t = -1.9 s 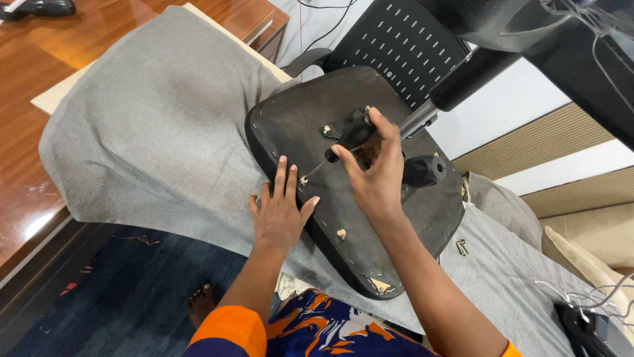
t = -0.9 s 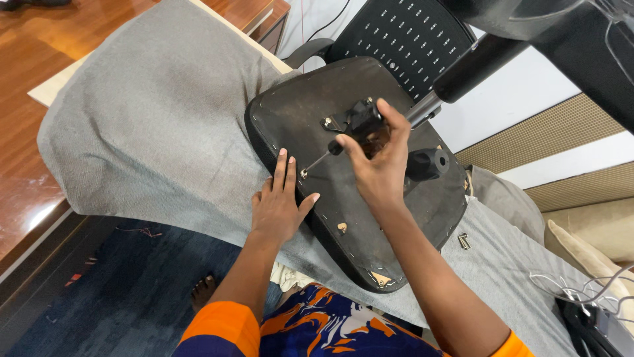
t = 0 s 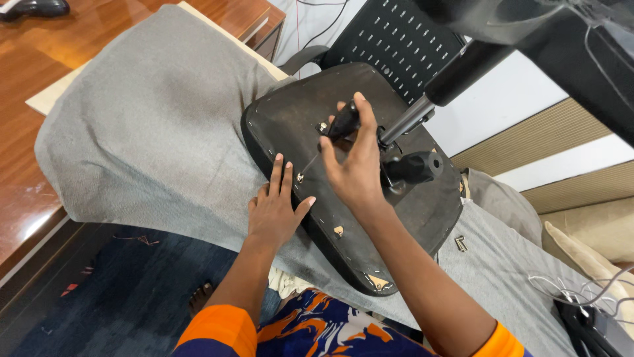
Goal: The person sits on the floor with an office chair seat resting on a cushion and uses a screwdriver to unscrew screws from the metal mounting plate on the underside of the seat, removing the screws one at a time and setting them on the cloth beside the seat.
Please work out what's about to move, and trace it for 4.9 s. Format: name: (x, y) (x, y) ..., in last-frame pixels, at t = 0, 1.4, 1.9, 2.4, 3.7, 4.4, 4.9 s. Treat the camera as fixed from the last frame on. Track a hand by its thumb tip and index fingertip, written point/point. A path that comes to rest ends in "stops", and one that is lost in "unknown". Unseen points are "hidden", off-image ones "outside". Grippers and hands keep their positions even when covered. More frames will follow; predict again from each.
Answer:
black-handled screwdriver: (335, 131) (341, 145) (339, 145) (337, 148) (346, 140) (331, 149) (313, 167)
left hand: (313, 199)/(288, 164) (313, 198)/(288, 164) (314, 198)/(289, 163) (314, 197)/(290, 164) (313, 197)/(287, 160) (312, 199)/(292, 165) (303, 188)/(298, 170)
right hand: (323, 141)/(356, 99) (334, 143)/(375, 113) (334, 157)/(378, 118) (334, 150)/(370, 119) (347, 151)/(388, 115) (314, 157)/(349, 127) (306, 172)/(327, 156)

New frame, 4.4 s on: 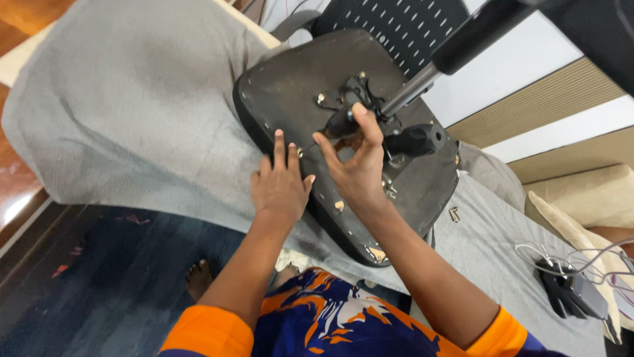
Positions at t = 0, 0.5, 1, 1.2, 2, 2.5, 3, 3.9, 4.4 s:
black-handled screwdriver: (337, 126) (319, 145) (351, 197) (344, 196) stops
left hand: (312, 179)/(291, 144) (301, 168)/(296, 149) (300, 160)/(295, 154) (294, 171)/(295, 156) (301, 159)/(303, 148) (307, 155)/(312, 144) (299, 167)/(304, 149) (311, 159)/(306, 147) (306, 160)/(314, 148)
right hand: (317, 135)/(357, 103) (310, 151)/(337, 134) (343, 188)/(370, 151) (336, 194)/(359, 159) stops

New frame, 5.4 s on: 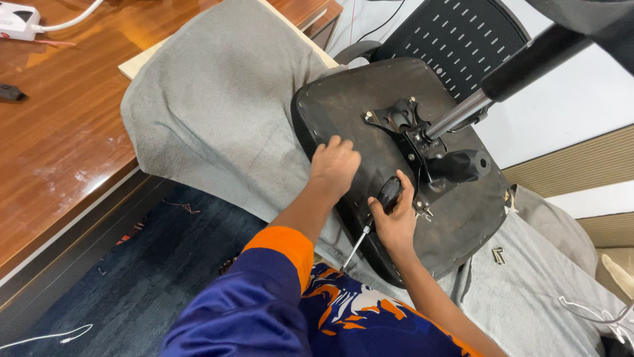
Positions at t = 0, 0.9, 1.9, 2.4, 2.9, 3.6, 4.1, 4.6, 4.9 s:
black-handled screwdriver: (379, 206) (378, 208) (386, 206) (421, 143) (402, 137) (383, 127) (385, 130) stops
right hand: (372, 201)/(401, 172) (372, 202)/(400, 173) (378, 199)/(409, 173) (416, 142)/(480, 118) (392, 137)/(446, 109) (396, 123)/(417, 88) (393, 130)/(417, 97) (386, 132)/(422, 101) (378, 138)/(424, 104)

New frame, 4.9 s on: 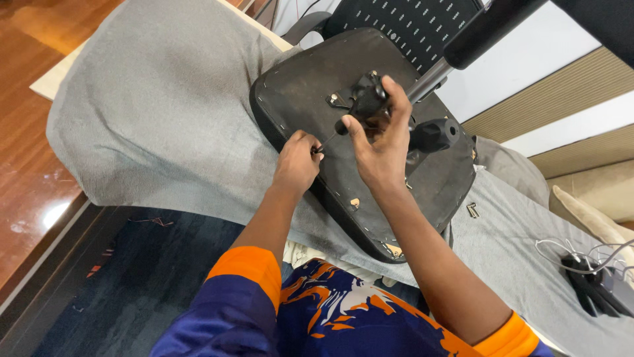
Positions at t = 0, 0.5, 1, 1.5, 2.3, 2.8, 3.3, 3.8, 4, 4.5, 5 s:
black-handled screwdriver: (354, 115) (356, 117) (357, 117) (356, 121) (401, 194) (383, 194) (374, 194) (364, 198) stops
left hand: (320, 156)/(317, 149) (321, 154)/(319, 149) (317, 156)/(319, 148) (317, 157)/(323, 149) (312, 156)/(319, 149) (319, 151)/(315, 141) (328, 161)/(312, 137) (321, 156)/(312, 154) (314, 157)/(318, 151) (317, 154)/(313, 141) (324, 162)/(312, 141)
right hand: (349, 120)/(391, 78) (355, 116)/(398, 81) (357, 118)/(396, 85) (356, 130)/(397, 93) (414, 170)/(407, 165) (398, 170)/(393, 159) (383, 173)/(388, 156) (368, 178)/(381, 158) stops

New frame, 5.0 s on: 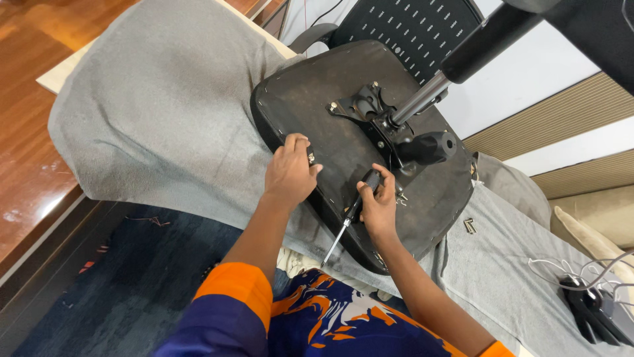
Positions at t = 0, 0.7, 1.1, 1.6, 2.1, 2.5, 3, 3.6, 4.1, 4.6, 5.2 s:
black-handled screwdriver: (357, 205) (356, 205) (354, 206) (354, 206) (386, 152) (368, 147) (349, 137) (337, 123) (336, 120) (354, 127) (334, 108)
left hand: (318, 168)/(307, 146) (307, 159)/(308, 155) (303, 162)/(307, 159) (307, 165)/(319, 157) (316, 161)/(303, 158) (315, 167)/(316, 158) (314, 163)/(310, 157) (320, 183)/(308, 160) (337, 130)/(331, 107) (350, 142)/(343, 116) (339, 128)/(331, 105)
right hand: (361, 185)/(375, 166) (359, 185)/(374, 166) (359, 185)/(374, 166) (358, 185)/(373, 166) (405, 143)/(441, 127) (373, 144)/(409, 119) (361, 125)/(382, 104) (347, 115)/(350, 85) (331, 126)/(340, 101) (344, 112)/(345, 108) (333, 109)/(337, 82)

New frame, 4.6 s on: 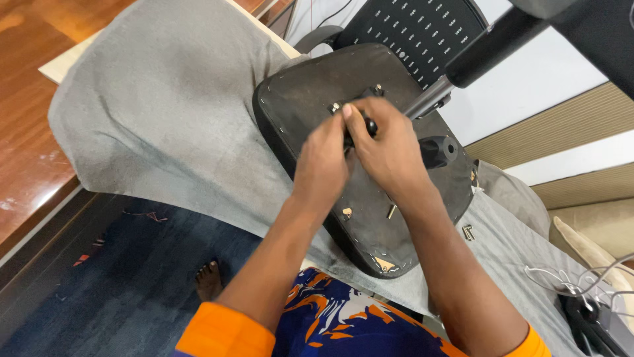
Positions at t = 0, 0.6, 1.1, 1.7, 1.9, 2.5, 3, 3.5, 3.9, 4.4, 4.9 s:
black-handled screwdriver: (359, 129) (340, 110) (340, 96) (339, 107) (339, 109) (345, 104) (345, 107) (339, 122) (344, 121) (338, 133) (396, 167)
left hand: (354, 143)/(348, 117) (344, 129)/(337, 107) (334, 117)/(337, 82) (345, 118)/(342, 100) (349, 117)/(331, 104) (352, 107)/(338, 98) (344, 121)/(339, 104) (345, 137)/(332, 116) (350, 124)/(341, 102) (327, 156)/(325, 135) (307, 165)/(309, 159)
right hand: (350, 113)/(351, 109) (339, 110)/(344, 84) (336, 99)/(346, 48) (340, 94)/(336, 55) (341, 92)/(341, 59) (350, 98)/(350, 76) (348, 102)/(352, 72) (338, 117)/(343, 70) (332, 118)/(341, 82) (343, 125)/(350, 96) (433, 126)/(435, 111)

